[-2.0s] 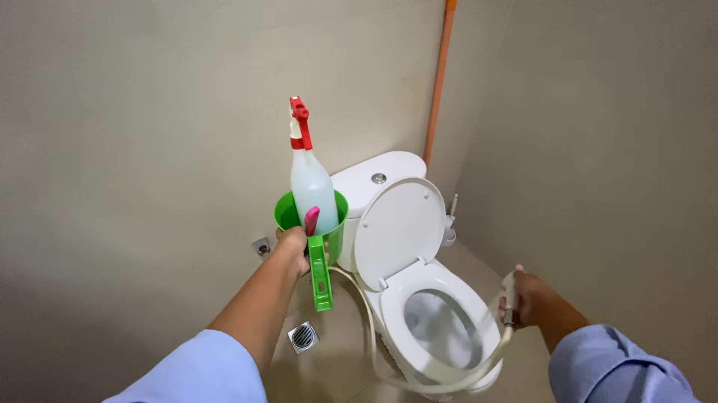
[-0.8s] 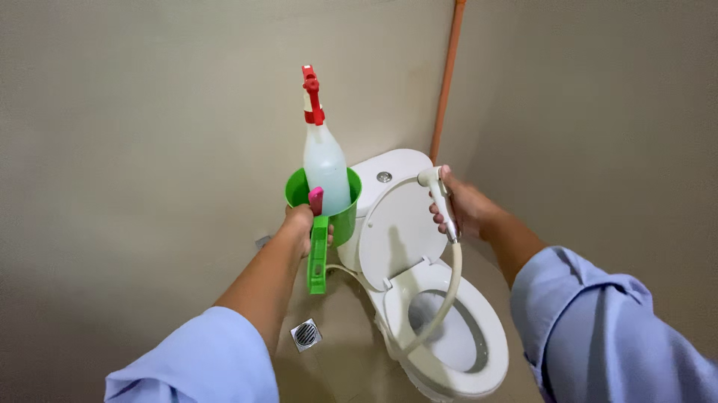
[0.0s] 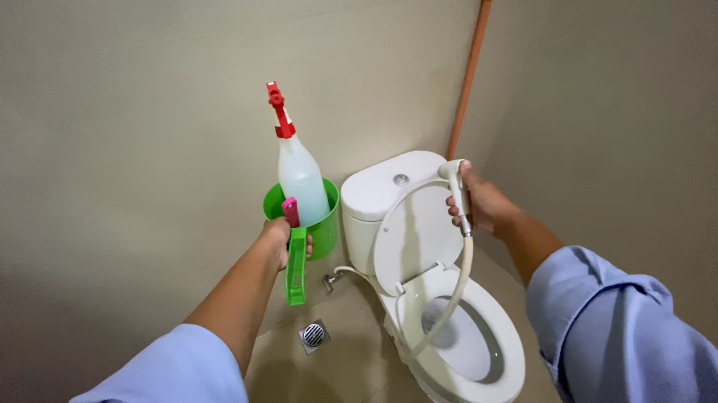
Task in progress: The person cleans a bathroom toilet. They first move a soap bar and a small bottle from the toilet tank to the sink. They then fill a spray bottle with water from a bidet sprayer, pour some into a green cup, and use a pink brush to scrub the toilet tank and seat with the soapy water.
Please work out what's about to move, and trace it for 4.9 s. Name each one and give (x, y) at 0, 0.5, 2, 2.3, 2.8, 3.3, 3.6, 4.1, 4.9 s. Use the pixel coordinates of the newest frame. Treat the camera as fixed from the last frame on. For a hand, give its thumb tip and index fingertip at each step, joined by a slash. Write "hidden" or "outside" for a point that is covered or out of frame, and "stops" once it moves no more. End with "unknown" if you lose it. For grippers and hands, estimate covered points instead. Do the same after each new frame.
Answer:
white bidet sprayer: (458, 193) (430, 192) (292, 208) (297, 212) (297, 117) stops
green plastic dipper cup: (305, 224) (296, 221) (244, 225) (244, 220) (244, 212) (255, 220) (278, 235) (320, 241) (372, 236)
pink scrub brush: (292, 213) (282, 209) (215, 243) (214, 238) (213, 226) (229, 227) (251, 226) (299, 216) (352, 232)
translucent spray bottle: (302, 181) (291, 176) (215, 204) (218, 200) (217, 188) (233, 189) (251, 192) (304, 182) (362, 202)
red and white spray head: (279, 109) (264, 102) (145, 142) (148, 131) (145, 114) (184, 113) (198, 121) (280, 116) (339, 133)
left hand: (292, 217)/(305, 220) (283, 214)/(298, 217) (224, 249)/(233, 250) (224, 242)/(234, 244) (223, 231)/(233, 233) (234, 227)/(234, 227) (254, 224)/(273, 230) (301, 217)/(319, 228) (357, 229)/(353, 234)
right hand: (464, 161)/(445, 186) (436, 159)/(423, 188) (290, 197)/(288, 202) (296, 216)/(295, 211) (294, 207)/(295, 210) (259, 142)/(259, 149) (260, 218)/(239, 159) (294, 235)/(277, 202) (336, 164)/(349, 151)

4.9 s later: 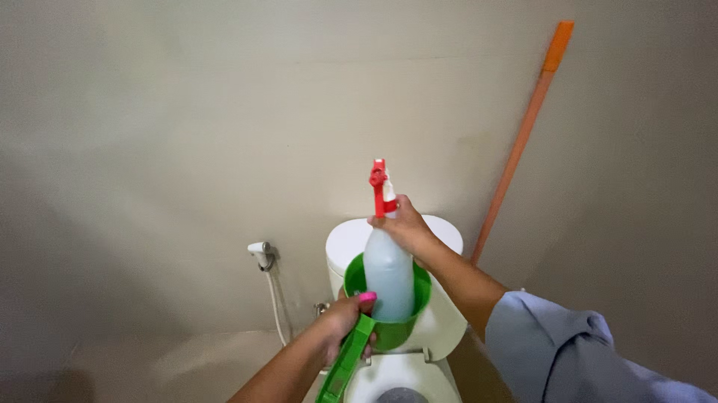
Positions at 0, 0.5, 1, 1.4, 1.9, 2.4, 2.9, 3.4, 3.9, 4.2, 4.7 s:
green plastic dipper cup: (387, 311) (389, 297) (380, 301) (353, 302) (369, 278) (367, 225) (371, 210) (390, 223) (373, 234) stops
pink scrub brush: (367, 300) (370, 301) (373, 311) (349, 317) (354, 298) (346, 244) (353, 223) (375, 232) (367, 233) stops
translucent spray bottle: (388, 266) (394, 262) (393, 253) (392, 217) (434, 246) (453, 235) (455, 204) (474, 239) (475, 251) (474, 246) (456, 241)
red and white spray head: (383, 187) (400, 184) (407, 159) (412, 120) (392, 157) (447, 129) (457, 98) (496, 140) (503, 145) (503, 133) (466, 120)
left hand: (374, 296)/(369, 298) (372, 305)/(361, 298) (372, 311)/(372, 319) (345, 317)/(345, 326) (351, 300)/(351, 305) (330, 241)/(342, 255) (344, 225)/(342, 233) (368, 247)/(359, 249) (367, 197)/(358, 208) (458, 209)/(446, 187) (474, 251)/(457, 188)
right hand: (370, 220)/(389, 206) (371, 174)/(379, 170) (365, 147)/(359, 160) (403, 122)/(400, 119) (383, 172)/(388, 179) (429, 128)/(430, 141) (438, 102)/(438, 110) (484, 130)/(484, 137) (490, 134)/(490, 140) (489, 119)/(492, 138) (438, 134)/(437, 121)

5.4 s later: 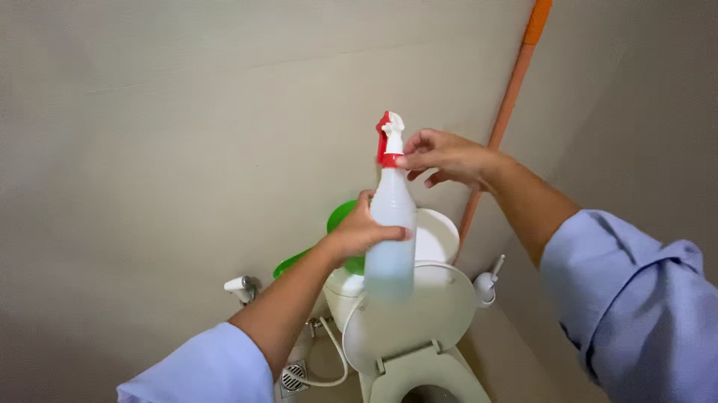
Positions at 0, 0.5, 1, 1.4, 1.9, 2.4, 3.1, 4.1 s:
translucent spray bottle: (390, 233) (373, 246) (341, 251) (303, 255) (277, 252) (292, 250) (290, 242) (286, 225)
red and white spray head: (390, 137) (390, 143) (376, 145) (381, 98) (487, 64) (406, 147) (407, 171) (404, 166)
left hand: (407, 235)/(379, 194) (391, 248)/(371, 208) (360, 254)/(338, 206) (321, 263)/(314, 213) (301, 264)/(295, 212) (305, 273)/(307, 218) (296, 271)/(302, 216) (300, 257)/(312, 205)
right hand: (402, 163)/(407, 155) (380, 166)/(382, 163) (363, 167)/(365, 163) (378, 112)/(372, 112) (486, 63)/(485, 60) (407, 154)/(410, 157) (410, 177)/(416, 180) (407, 173)/(413, 176)

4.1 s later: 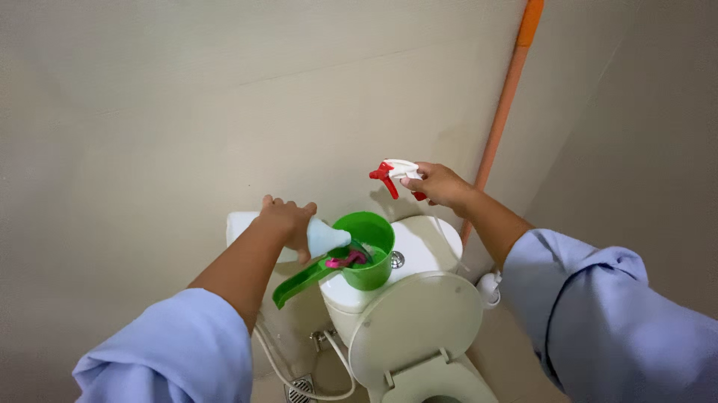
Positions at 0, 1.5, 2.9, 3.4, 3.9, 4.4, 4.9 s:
translucent spray bottle: (285, 236) (304, 195) (321, 204) (354, 176) (368, 196) (377, 209) (364, 233)
red and white spray head: (398, 175) (398, 171) (455, 17) (355, 74) (361, 94) (374, 114) outside
left hand: (299, 268)/(310, 216) (322, 224)/(347, 201) (342, 222)/(326, 159) (380, 181)/(339, 122) (390, 186)/(347, 124) (393, 172)/(380, 153) (394, 172)/(390, 157)
right hand: (401, 181)/(407, 184) (400, 177)/(405, 180) (446, 24)/(444, 36) (357, 91)/(367, 91) (361, 118)/(369, 110) (368, 141)/(383, 130) (485, 25)/(473, 29)

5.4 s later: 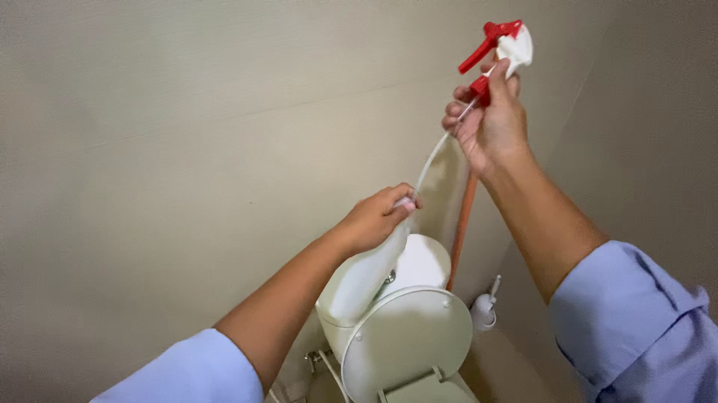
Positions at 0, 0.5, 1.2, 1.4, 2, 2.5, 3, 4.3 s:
translucent spray bottle: (370, 262) (367, 276) (374, 275) (378, 268) (378, 241) (369, 249) (367, 264) (390, 234)
red and white spray head: (505, 49) (546, 21) (520, 14) (499, 11) (368, 121) (363, 127) (384, 158) (330, 149)
left hand: (413, 206)/(419, 206) (415, 212)/(415, 209) (417, 205)/(414, 206) (415, 200)/(413, 202) (389, 162)/(376, 158) (381, 168)/(365, 160) (396, 207)/(364, 162) (345, 148)/(345, 149)
right hand: (510, 61)/(483, 71) (551, 32)/(521, 43) (537, 3)/(504, 18) (503, 13)/(477, 30) (371, 138)/(362, 144) (380, 154)/(374, 161) (364, 175)/(372, 184) (367, 248)/(367, 184)

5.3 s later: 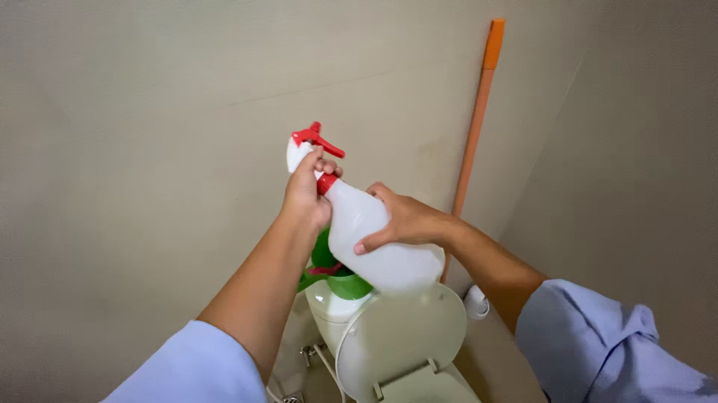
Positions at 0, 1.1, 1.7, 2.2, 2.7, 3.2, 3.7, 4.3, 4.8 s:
green plastic dipper cup: (341, 272) (341, 272) (341, 272) (341, 272) (341, 260) (333, 260) (285, 255) outside outside
pink scrub brush: (328, 270) (328, 270) (328, 270) (328, 270) (328, 270) (330, 262) (282, 282) outside hidden
translucent spray bottle: (381, 240) (411, 265) (428, 328) (413, 273) (401, 239) (403, 247) (368, 249) (172, 323) outside
red and white spray head: (311, 151) (338, 160) (365, 239) (363, 185) (364, 158) (388, 159) (363, 158) (141, 202) outside
left hand: (320, 145)/(315, 163) (341, 152)/(338, 168) (348, 227)/(379, 262) (342, 210)/(342, 229) (304, 306)/(291, 295) (319, 300)/(313, 304) (278, 295)/(273, 301) outside outside
right hand: (360, 248)/(365, 199) (413, 209)/(375, 228) (431, 315)/(400, 281) (406, 264)/(390, 231) (385, 247)/(385, 195) (389, 250)/(396, 193) (356, 251)/(362, 191) (155, 328)/(156, 254) outside

